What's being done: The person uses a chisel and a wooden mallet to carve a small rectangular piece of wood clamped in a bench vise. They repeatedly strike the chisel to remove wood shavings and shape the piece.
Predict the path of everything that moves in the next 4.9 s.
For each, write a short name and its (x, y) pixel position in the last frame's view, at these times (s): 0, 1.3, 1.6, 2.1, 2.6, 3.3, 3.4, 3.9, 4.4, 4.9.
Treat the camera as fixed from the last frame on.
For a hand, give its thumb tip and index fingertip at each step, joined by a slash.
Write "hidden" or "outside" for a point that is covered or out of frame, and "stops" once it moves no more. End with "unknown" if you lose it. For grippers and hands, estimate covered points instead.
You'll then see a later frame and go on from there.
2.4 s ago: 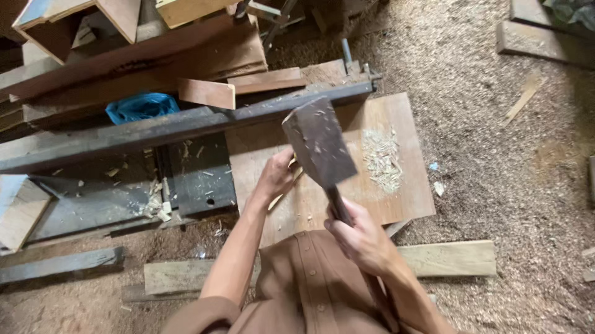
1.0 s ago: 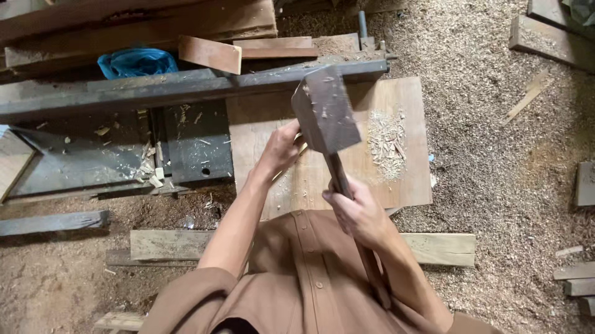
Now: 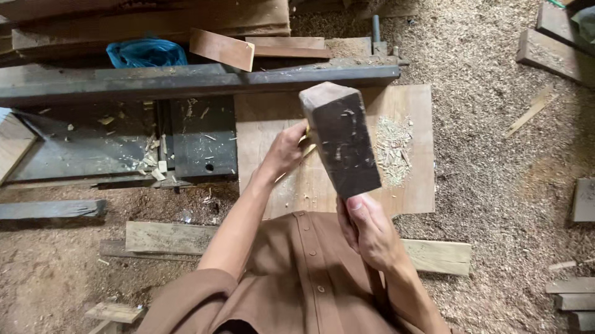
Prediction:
wooden mallet: (347, 162) (343, 140) (342, 151) (331, 147) (331, 152) (336, 142) (344, 150) (337, 150) (329, 139) (344, 146)
right hand: (354, 193)/(341, 217) (355, 180)/(348, 211) (352, 186)/(345, 213) (342, 185)/(339, 212) (347, 191)/(338, 208) (347, 185)/(341, 208) (350, 192)/(342, 213) (343, 185)/(337, 210) (343, 184)/(338, 209) (352, 186)/(339, 209)

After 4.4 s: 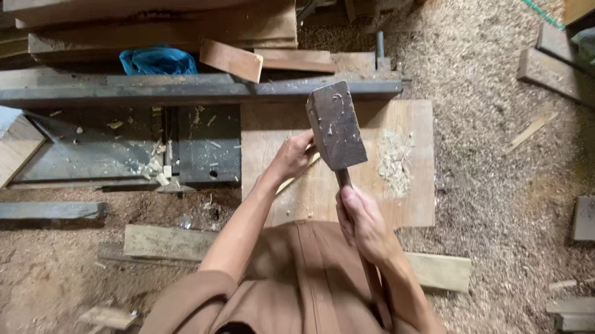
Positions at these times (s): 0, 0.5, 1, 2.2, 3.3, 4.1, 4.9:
wooden mallet: (339, 148) (355, 156) (354, 160) (341, 146) (339, 148) (344, 144) (348, 153)
yellow-handled chisel: (311, 147) (316, 139) (312, 144) (308, 144) (310, 147) (307, 145) (295, 138)
left hand: (317, 149)/(326, 133) (320, 149)/(323, 138) (315, 149)/(323, 134) (318, 147)/(323, 134) (316, 150)/(324, 138) (315, 149)/(318, 141) (309, 143)/(298, 134)
right hand: (352, 193)/(346, 218) (361, 196)/(347, 218) (365, 198)/(352, 224) (354, 190)/(347, 216) (354, 193)/(348, 217) (352, 188)/(345, 213) (356, 197)/(349, 217)

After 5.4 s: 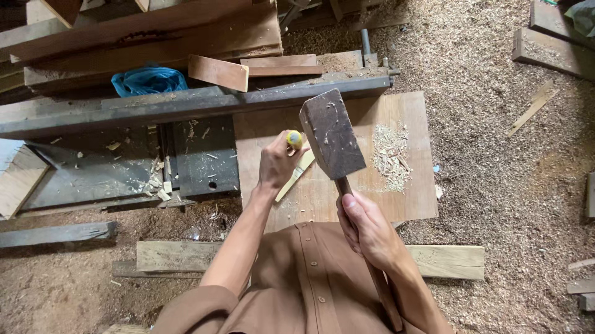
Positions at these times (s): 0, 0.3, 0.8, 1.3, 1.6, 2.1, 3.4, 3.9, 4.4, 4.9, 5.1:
wooden mallet: (337, 156) (319, 156) (323, 158) (336, 161) (335, 154) (347, 156) (331, 150) (321, 162) (344, 165) (328, 152) (346, 172)
yellow-handled chisel: (294, 144) (294, 151) (294, 148) (293, 149) (296, 149) (300, 149) (299, 154) (300, 152) (300, 151) (300, 146) (300, 144)
left hand: (308, 148)/(298, 138) (304, 146)/(302, 138) (299, 138)/(298, 128) (298, 142)/(303, 138) (305, 145)/(306, 135) (311, 147)/(306, 139) (309, 140)/(310, 139) (308, 147)/(309, 147) (308, 147)/(309, 135) (309, 149)/(308, 135) (307, 149)/(304, 140)
right hand: (351, 198)/(346, 220) (331, 193)/(332, 216) (336, 194)/(332, 213) (344, 199)/(338, 224) (348, 194)/(341, 220) (355, 192)/(338, 217) (329, 211)/(336, 218) (317, 211)/(323, 216) (324, 214)/(334, 225) (324, 212)/(330, 219) (325, 217)/(335, 226)

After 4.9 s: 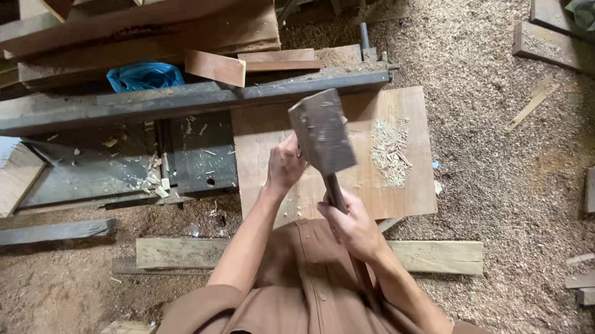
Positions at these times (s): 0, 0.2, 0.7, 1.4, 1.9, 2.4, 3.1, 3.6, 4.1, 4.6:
wooden mallet: (326, 153) (344, 173) (335, 170) (332, 179) (315, 165) (327, 163) (318, 155) (329, 172) stops
left hand: (307, 149)/(306, 135) (306, 149)/(302, 139) (304, 146)/(302, 140) (300, 148)/(301, 150) (296, 151)/(307, 158) (303, 149)/(302, 142) (306, 149)/(302, 141) (303, 149)/(298, 146) (293, 155)/(301, 152) (304, 151)/(304, 144)

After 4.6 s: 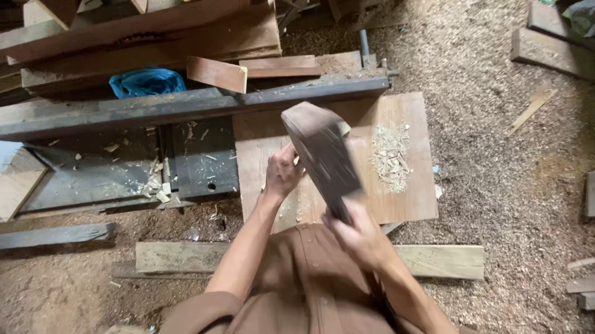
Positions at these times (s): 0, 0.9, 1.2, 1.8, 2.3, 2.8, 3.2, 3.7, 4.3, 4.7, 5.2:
wooden mallet: (330, 174) (310, 169) (301, 172) (326, 159) (350, 156) (318, 168) (315, 170) (293, 181) (341, 162) (296, 175) (277, 185)
yellow-handled chisel: (297, 160) hidden hidden (281, 145) (252, 170) (290, 160) (291, 162) (286, 159) (280, 155) (288, 153) (297, 152)
left hand: (304, 154)/(304, 147) (289, 151)/(299, 159) (299, 162)/(296, 154) (292, 159)/(294, 152) (261, 170)/(256, 165) (299, 152)/(300, 154) (298, 151)/(301, 158) (270, 151)/(281, 144) (292, 153)/(288, 150) (280, 151)/(285, 148) (289, 158)/(293, 154)
right hand: (325, 220)/(330, 226) (327, 219)/(327, 217) (323, 221)/(323, 223) (326, 222)/(333, 224) (341, 219)/(349, 228) (319, 226)/(327, 228) (321, 221)/(327, 225) (317, 227)/(316, 220) (335, 222)/(341, 226) (315, 230)/(312, 222) (315, 235)/(313, 227)

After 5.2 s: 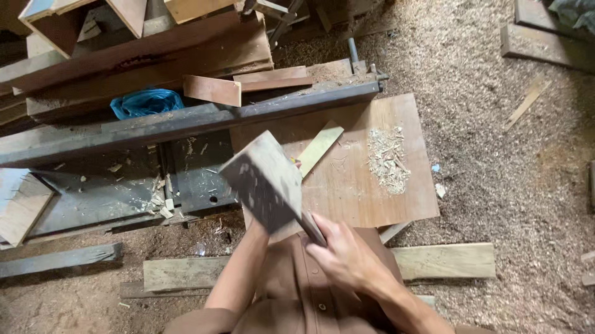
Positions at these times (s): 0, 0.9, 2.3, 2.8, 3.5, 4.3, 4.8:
wooden mallet: (271, 195) (268, 208) (325, 167) (314, 179) (249, 205) (253, 207) (249, 202)
yellow-handled chisel: (295, 162) (286, 167) (280, 170) (281, 169) (281, 167) (281, 177) (279, 174)
left hand: (287, 169)/(291, 165) (286, 180)/(287, 173) (285, 174)/(288, 168) (286, 170)/(292, 167) (275, 183)/(275, 176) (276, 183)/(276, 174) (277, 178)/(276, 168)
right hand: (310, 242)/(309, 235) (305, 250)/(289, 224) (325, 230)/(336, 232) (319, 237)/(324, 237) (303, 255)/(297, 234) (307, 258)/(288, 229) (302, 254)/(299, 245)

